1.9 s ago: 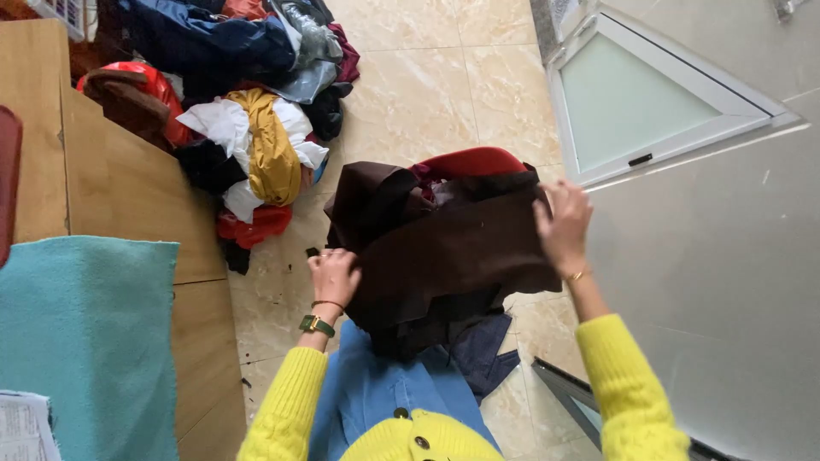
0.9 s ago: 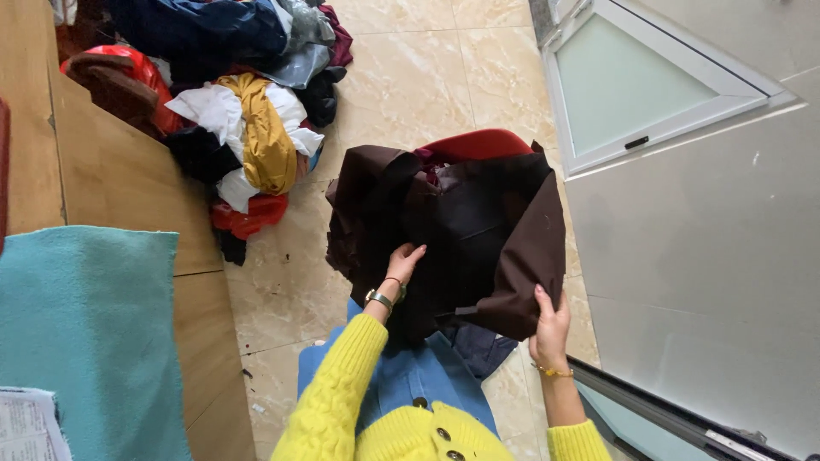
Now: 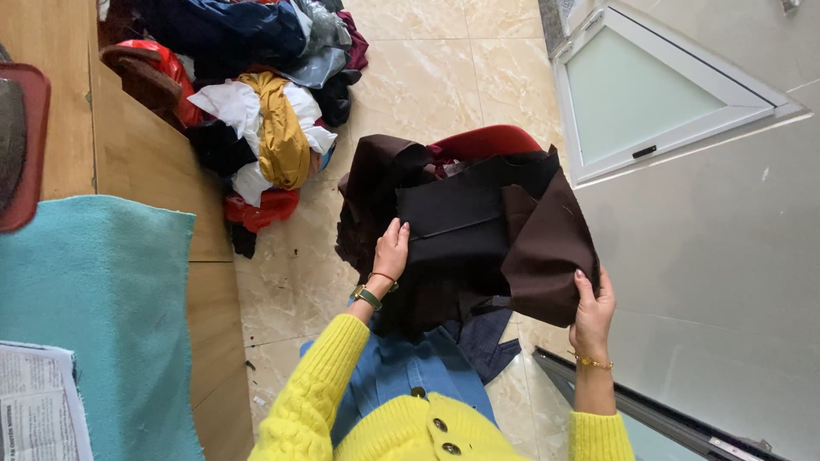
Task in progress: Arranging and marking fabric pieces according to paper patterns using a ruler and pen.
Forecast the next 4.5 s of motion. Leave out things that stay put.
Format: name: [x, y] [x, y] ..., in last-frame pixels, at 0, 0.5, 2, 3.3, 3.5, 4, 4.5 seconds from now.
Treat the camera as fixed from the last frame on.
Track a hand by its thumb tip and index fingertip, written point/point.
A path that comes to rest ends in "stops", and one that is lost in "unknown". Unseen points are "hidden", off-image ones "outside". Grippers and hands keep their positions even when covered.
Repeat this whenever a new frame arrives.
black fabric panel with brown pocket: [459, 225] [459, 225] [440, 239] [443, 255] [424, 222] [424, 225] [409, 230]
dark brown fabric piece: [551, 256] [531, 246] [516, 246] [554, 265] [616, 266] [683, 325] [652, 313]
left hand: [407, 225]/[401, 218] [403, 231]/[406, 224] [356, 277]/[356, 272] [346, 254]/[340, 253] [320, 243]/[315, 244] [307, 232]/[304, 234] [303, 242]/[304, 239]
right hand: [579, 270]/[587, 258] [546, 267]/[585, 244] [508, 262]/[528, 234] [602, 270]/[617, 255] [712, 276]/[740, 261] [804, 338]/outside [772, 314]/[795, 296]

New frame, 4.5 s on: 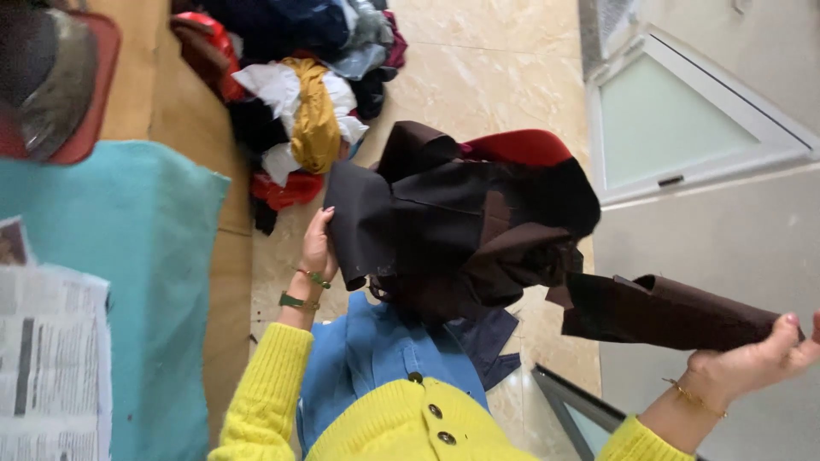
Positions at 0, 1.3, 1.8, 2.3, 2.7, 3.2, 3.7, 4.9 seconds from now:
black fabric panel with brown pocket: [433, 213] [187, 407] outside outside outside outside outside outside
left hand: [331, 210]/[333, 207] [148, 391]/[149, 397] outside outside outside outside outside outside
right hand: [790, 322]/[814, 308] [322, 286]/[305, 241] [201, 328]/[190, 316] outside [24, 267]/outside [73, 369]/[51, 351] outside [9, 353]/outside

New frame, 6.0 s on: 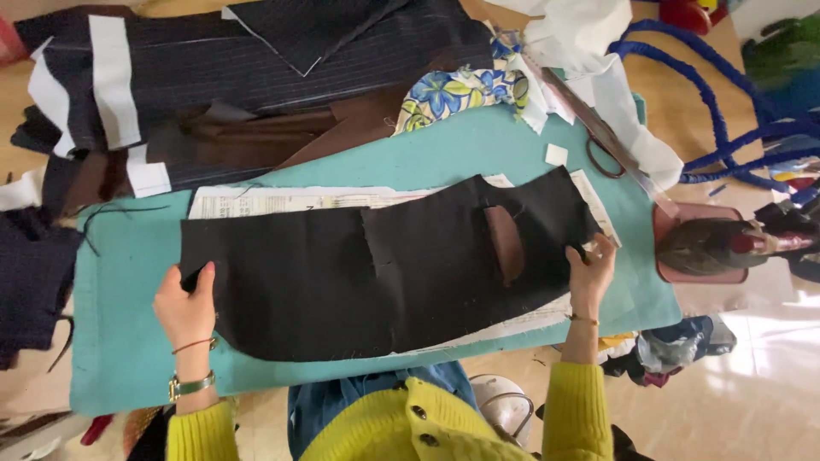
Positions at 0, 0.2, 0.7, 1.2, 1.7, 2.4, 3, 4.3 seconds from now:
black fabric panel with brown pocket: [391, 275] [400, 271] [405, 268] [404, 266] [405, 265] [392, 265] [393, 261] [400, 267]
left hand: [208, 266]/[197, 272] [210, 257]/[200, 263] [213, 250]/[202, 257] [213, 244]/[193, 248] [222, 244]/[193, 245] [212, 251]/[176, 246] [216, 248]/[179, 243] [217, 251]/[184, 243]
right hand: [575, 247]/[600, 237] [592, 263]/[612, 250] [587, 263]/[601, 252] [585, 263]/[595, 254] [586, 265]/[595, 256] [586, 253]/[596, 245] [538, 244]/[548, 226] [476, 278]/[484, 250]

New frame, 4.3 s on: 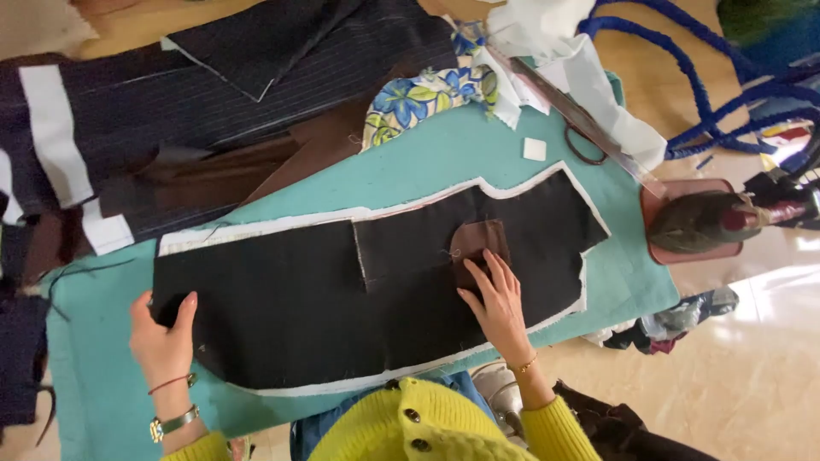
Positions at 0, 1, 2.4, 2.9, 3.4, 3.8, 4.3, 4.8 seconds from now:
left hand: [190, 297]/[155, 292] [183, 298]/[156, 293] [188, 286]/[173, 295] [192, 291]/[142, 290] [348, 287]/[330, 261] [345, 284]/[317, 264] [327, 278]/[279, 264] [353, 306]/[351, 282]
right hand: [462, 290]/[467, 260] [456, 229]/[462, 201] [478, 193]/[485, 190] [467, 198]/[474, 185] [346, 295]/[340, 250] [348, 296]/[340, 250] [364, 274]/[360, 249] [360, 277]/[356, 251]

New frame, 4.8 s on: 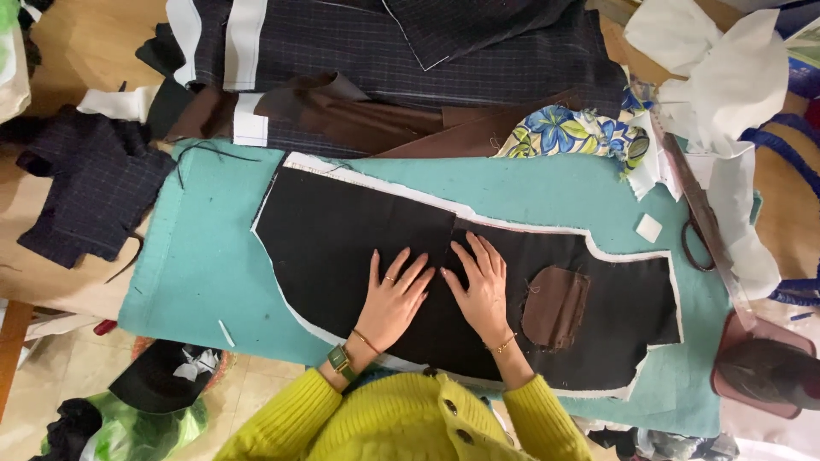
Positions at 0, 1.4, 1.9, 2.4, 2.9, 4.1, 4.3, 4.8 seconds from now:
left hand: [425, 292]/[435, 270] [439, 325]/[444, 282] [440, 324]/[444, 282] [432, 323]/[438, 287] [421, 356]/[433, 324] [319, 320]/[304, 284] [298, 305]/[278, 271] [278, 285]/[270, 288]
right hand: [444, 269]/[452, 244] [488, 282]/[490, 256] [447, 280]/[444, 258] [472, 308]/[484, 279] [474, 339]/[482, 310] stops

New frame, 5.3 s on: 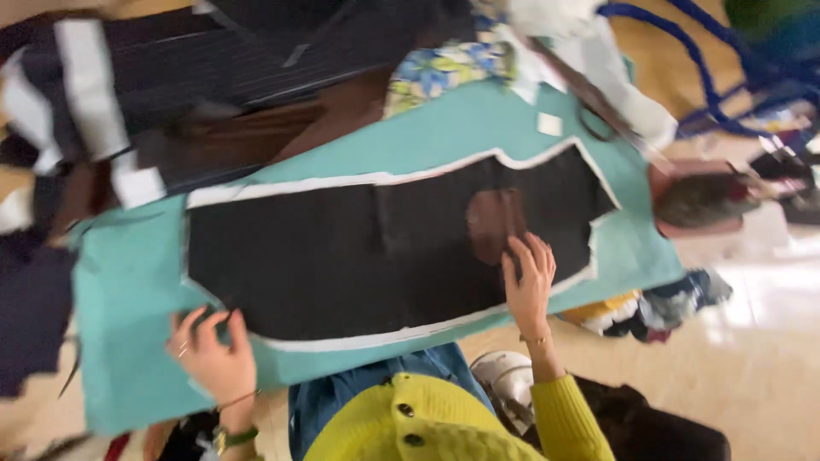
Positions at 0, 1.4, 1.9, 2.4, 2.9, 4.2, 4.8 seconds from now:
left hand: [232, 312]/[226, 318] [219, 309]/[206, 315] [217, 310]/[205, 317] [220, 309]/[209, 319] [219, 308]/[212, 317] [247, 268]/[247, 268] [240, 266]/[243, 273]
right hand: [509, 256]/[512, 240] [596, 202]/[612, 200] [596, 206]/[603, 205] [604, 203]/[607, 204] [603, 197]/[603, 202] [407, 300]/[403, 287] [398, 325]/[396, 314]

